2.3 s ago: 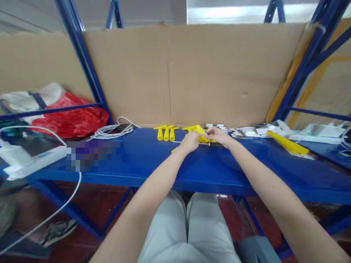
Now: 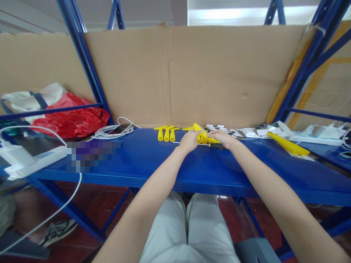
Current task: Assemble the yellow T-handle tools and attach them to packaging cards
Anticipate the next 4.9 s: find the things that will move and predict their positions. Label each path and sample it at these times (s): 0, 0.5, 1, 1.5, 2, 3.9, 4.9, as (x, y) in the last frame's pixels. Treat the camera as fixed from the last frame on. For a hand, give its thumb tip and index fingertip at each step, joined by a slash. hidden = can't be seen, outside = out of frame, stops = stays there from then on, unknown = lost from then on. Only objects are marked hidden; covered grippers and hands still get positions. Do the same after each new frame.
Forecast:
yellow T-handle tool: (199, 133) (198, 132) (199, 134) (198, 134) (193, 134) (193, 143) (195, 145)
left hand: (195, 139)/(202, 132) (193, 140)/(204, 132) (194, 139)/(205, 131) (192, 141)/(204, 131) (188, 139)/(199, 128) (200, 140)/(201, 124) (204, 143)/(204, 128)
right hand: (205, 136)/(206, 137) (207, 133)/(209, 135) (207, 131)/(210, 134) (205, 130)/(209, 134) (230, 138)/(229, 137) (225, 131)/(223, 134) (207, 129)/(207, 132)

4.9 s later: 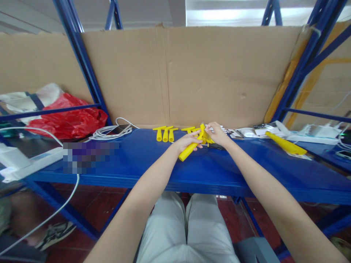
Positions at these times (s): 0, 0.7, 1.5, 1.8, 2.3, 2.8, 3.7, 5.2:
yellow T-handle tool: (194, 145) (195, 147) (192, 144) (189, 143) (187, 142) stops
black and yellow screwdriver: (207, 145) (207, 145) (207, 145) (207, 145) (213, 140) (233, 126) (241, 122) hidden
left hand: (202, 143)/(202, 129) (203, 143)/(204, 129) (199, 137)/(196, 125) (196, 134)/(190, 124) (192, 135)/(188, 124) (191, 135)/(187, 125) (195, 139)/(192, 128) (194, 137)/(189, 126)
right hand: (206, 129)/(205, 132) (205, 129)/(205, 131) (206, 126)/(209, 123) (217, 145)/(217, 142) (221, 143)/(220, 139) (254, 113)/(258, 116) (266, 115)/(269, 117) unknown

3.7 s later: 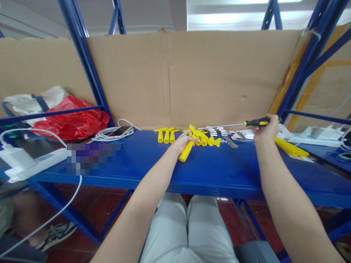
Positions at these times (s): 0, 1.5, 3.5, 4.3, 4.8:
black and yellow screwdriver: (242, 124) hidden (231, 119) stops

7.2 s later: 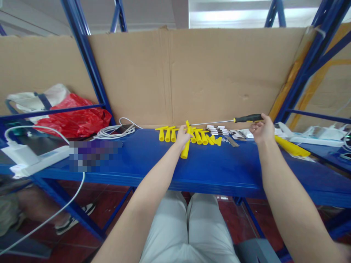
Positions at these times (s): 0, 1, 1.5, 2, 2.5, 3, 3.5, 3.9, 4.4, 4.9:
right hand: (261, 115)/(263, 119) (261, 111)/(260, 118) (261, 108)/(260, 118) (264, 102)/(262, 110) (265, 106)/(259, 118) (262, 111)/(260, 121) unknown

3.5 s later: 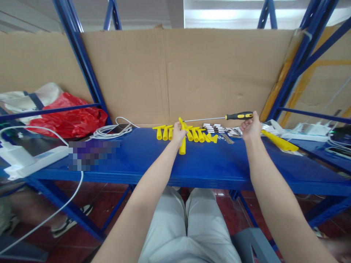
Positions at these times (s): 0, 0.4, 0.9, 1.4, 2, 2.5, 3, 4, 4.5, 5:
yellow T-handle tool: (183, 138) (183, 138) (183, 138) (183, 138) (182, 137) (183, 138) (186, 139) (193, 141) stops
black and yellow screwdriver: (223, 118) (224, 119) (223, 116) (225, 117) (229, 122) (217, 128) (211, 143) (208, 146) stops
black and white packaging card: hidden hidden hidden hidden hidden hidden hidden (242, 132) (240, 131) (238, 122)

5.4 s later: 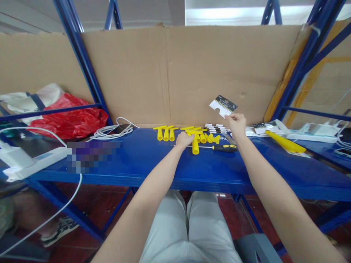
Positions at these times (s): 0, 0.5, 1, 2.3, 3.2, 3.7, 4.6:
yellow T-handle tool: (195, 142) (192, 136) (182, 129) (202, 137) (208, 141) (205, 144) (217, 144)
black and white packaging card: (223, 107) (208, 116) (202, 123) (196, 124) (198, 126) (193, 131) (205, 121)
left hand: (194, 136)/(191, 138) (197, 129)/(196, 131) (179, 123)/(180, 124) (192, 126)/(192, 126) (189, 117)/(196, 123) (187, 129)/(186, 126) (183, 127)/(182, 124)
right hand: (225, 115)/(224, 118) (216, 118)/(217, 121) (208, 121)/(212, 125) (204, 123)/(206, 126) (207, 123)/(210, 126) (198, 133)/(200, 129) (210, 133)/(203, 127)

